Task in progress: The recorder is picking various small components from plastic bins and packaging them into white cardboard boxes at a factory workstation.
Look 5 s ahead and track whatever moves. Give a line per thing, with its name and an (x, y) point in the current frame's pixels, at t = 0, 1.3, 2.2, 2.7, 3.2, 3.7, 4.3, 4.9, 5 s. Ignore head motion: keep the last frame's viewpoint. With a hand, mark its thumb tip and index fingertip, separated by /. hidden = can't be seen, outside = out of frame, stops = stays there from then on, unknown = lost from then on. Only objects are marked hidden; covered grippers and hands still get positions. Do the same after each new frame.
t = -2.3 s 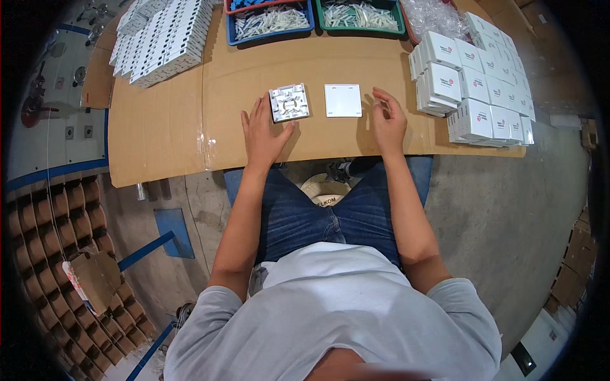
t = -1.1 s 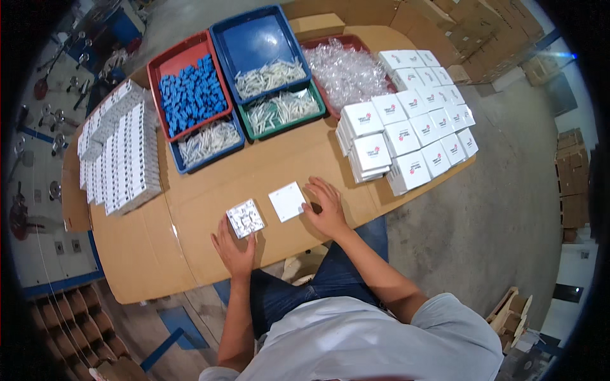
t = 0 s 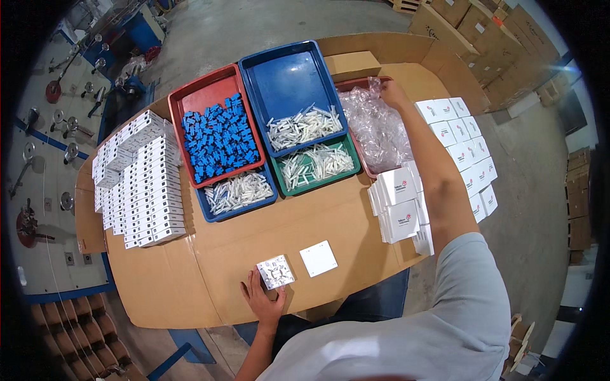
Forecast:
small clear plastic bag: hidden (336, 280) (308, 281) (294, 272) (300, 271) (298, 271) (296, 268) (296, 272) (294, 267)
left hand: (282, 288)/(257, 271) (326, 279)/(329, 280) (288, 277)/(295, 270) (276, 267)/(279, 262) (303, 277)/(300, 273) (306, 282)/(301, 279) (310, 285)/(303, 282) (276, 275)/(286, 253) (269, 275)/(278, 252)
right hand: (382, 90)/(379, 87) (356, 279)/(353, 270) (326, 282)/(322, 281) (317, 281)/(314, 281) (310, 286)/(312, 279) (314, 281)/(312, 272) (313, 277)/(304, 267) (311, 269)/(308, 263) (315, 264)/(312, 261)

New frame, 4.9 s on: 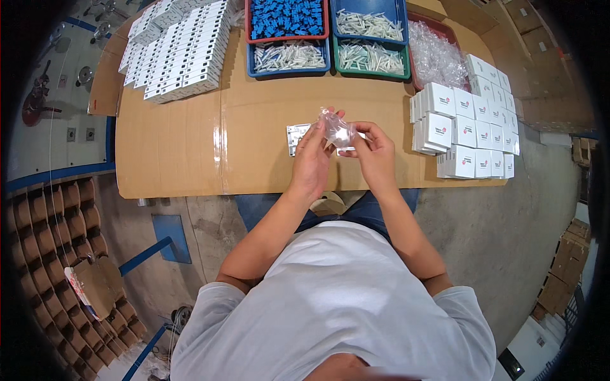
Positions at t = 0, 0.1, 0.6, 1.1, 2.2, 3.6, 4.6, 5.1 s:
small clear plastic bag: (335, 130) (335, 125) (332, 133) (328, 137) (323, 135) (325, 134) (338, 152) (351, 166)
left hand: (319, 121)/(331, 110) (311, 120)/(323, 107) (310, 123)/(314, 118) (328, 129)/(339, 129) (339, 140)/(327, 119) (320, 129)/(311, 102) (350, 176)/(346, 129) (358, 187)/(358, 141)
right hand: (352, 132)/(349, 127) (356, 129)/(353, 127) (346, 139)/(343, 134) (348, 140)/(343, 131) (355, 155)/(342, 144) (354, 164)/(342, 142) (360, 145)/(357, 130) (360, 168)/(336, 166)

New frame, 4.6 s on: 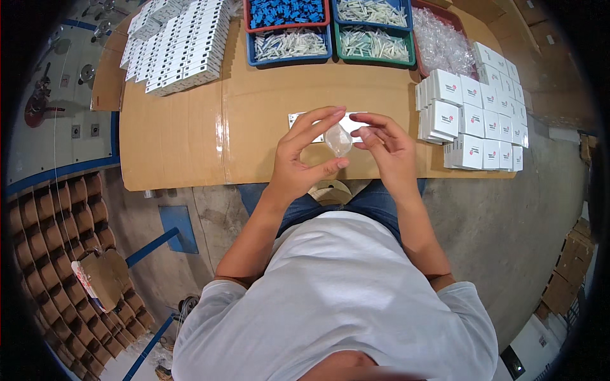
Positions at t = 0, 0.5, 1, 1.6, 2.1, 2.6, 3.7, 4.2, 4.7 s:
small clear plastic bag: (337, 139) (351, 153) (352, 151) (359, 157) (355, 155) (354, 157) (356, 152) (334, 151) (329, 152)
left hand: (350, 164)/(344, 115) (358, 175)/(357, 127) (357, 172)/(354, 125) (364, 181)/(362, 132) (363, 177)/(361, 127) (364, 182)/(361, 133) (362, 173)/(358, 131) (345, 168)/(338, 134) (338, 164)/(332, 137)
right hand: (361, 132)/(357, 117) (361, 156)/(336, 154) (354, 166)/(332, 161) (361, 139)/(349, 135) (359, 140)/(346, 130) (361, 143)/(347, 133) (355, 139)/(344, 137) (369, 102)/(368, 100) (391, 26)/(389, 21)

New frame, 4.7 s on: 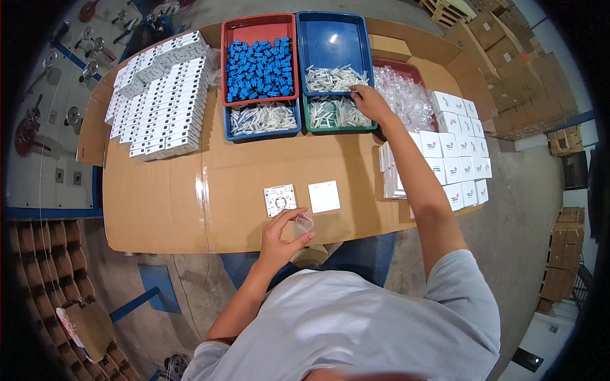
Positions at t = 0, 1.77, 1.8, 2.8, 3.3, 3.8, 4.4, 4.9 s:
small clear plastic bag: (303, 225) (308, 213) (308, 213) (292, 197) (290, 198) (296, 200) stops
small metal screw: hidden hidden hidden (345, 111) (318, 162) (297, 182) (286, 193) (285, 205)
left hand: (313, 234)/(305, 211) (316, 221)/(312, 199) (316, 222)/(311, 199) (275, 181)/(304, 179) (270, 178)/(309, 178) (275, 179)/(313, 182) (268, 178)/(307, 178) (272, 183)/(308, 184)
right hand: (355, 91)/(353, 86) (351, 85)/(348, 80) (351, 85)/(349, 79) (350, 105)/(346, 103) (320, 166)/(320, 158) (302, 179)/(305, 175) (291, 181)/(293, 188) (278, 193)/(295, 206)

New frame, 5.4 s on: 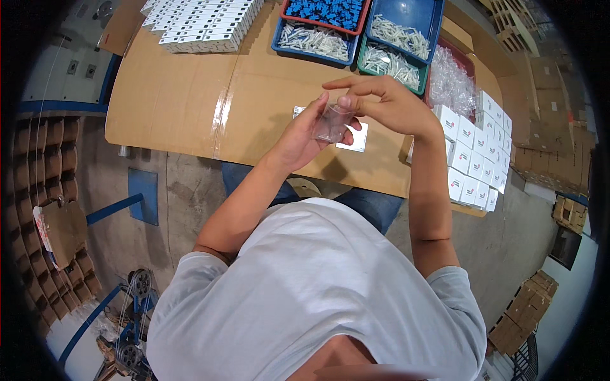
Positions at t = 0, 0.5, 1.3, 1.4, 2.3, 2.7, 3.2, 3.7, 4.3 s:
small clear plastic bag: (332, 123) (316, 125) (303, 158) (304, 157) (304, 158) (306, 157) (298, 151) (324, 116) (335, 121)
small metal screw: (317, 130) (310, 140) hidden hidden hidden hidden hidden (317, 129) (326, 133)
white plastic wall plug: hidden hidden hidden hidden hidden hidden (343, 56) (346, 84) (338, 110)
left hand: (319, 91)/(355, 108) (304, 97)/(339, 113) (298, 136)/(317, 156) (300, 136)/(318, 156) (304, 137)/(321, 157) (305, 137)/(323, 157) (293, 130)/(315, 144) (304, 88)/(344, 99) (321, 91)/(353, 103)
right hand: (342, 102)/(337, 108) (354, 87)/(342, 86) (326, 47)/(338, 37) (321, 45)/(337, 35) (298, 46)/(296, 35) (312, 39)/(310, 33) (344, 50)/(342, 47) (355, 84)/(356, 77) (345, 105)/(345, 104)

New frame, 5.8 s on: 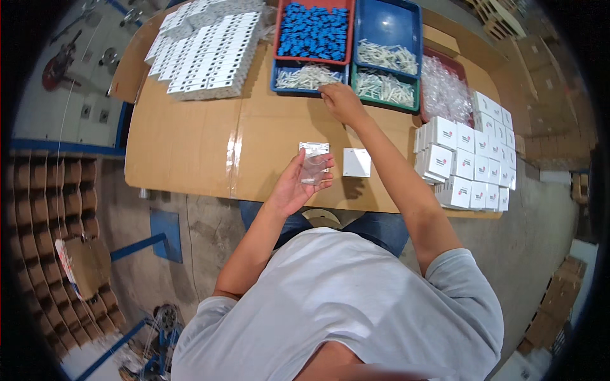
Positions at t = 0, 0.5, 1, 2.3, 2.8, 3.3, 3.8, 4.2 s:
small clear plastic bag: (314, 168) (326, 170) (320, 167) (322, 169) (319, 167) (320, 165) (321, 162) (329, 144)
white plastic wall plug: (308, 180) (320, 181) (315, 177) (316, 178) (315, 177) (316, 175) (317, 174) (325, 158)
white plastic wall plug: hidden hidden hidden hidden hidden (401, 91) (405, 89) (372, 101)
left hand: (300, 150)/(329, 156) (316, 150)/(342, 160) (307, 150)/(333, 156) (311, 149)/(335, 157) (308, 148)/(333, 155) (309, 145)/(334, 152) (307, 142)/(336, 148) (310, 121)/(348, 127)
right hand: (324, 95)/(320, 90) (394, 101)/(400, 101) (381, 90)/(386, 85) (396, 101)/(401, 99) (393, 100)/(397, 96) (404, 92)/(401, 88) (407, 87)/(408, 81) (385, 102)/(379, 95)

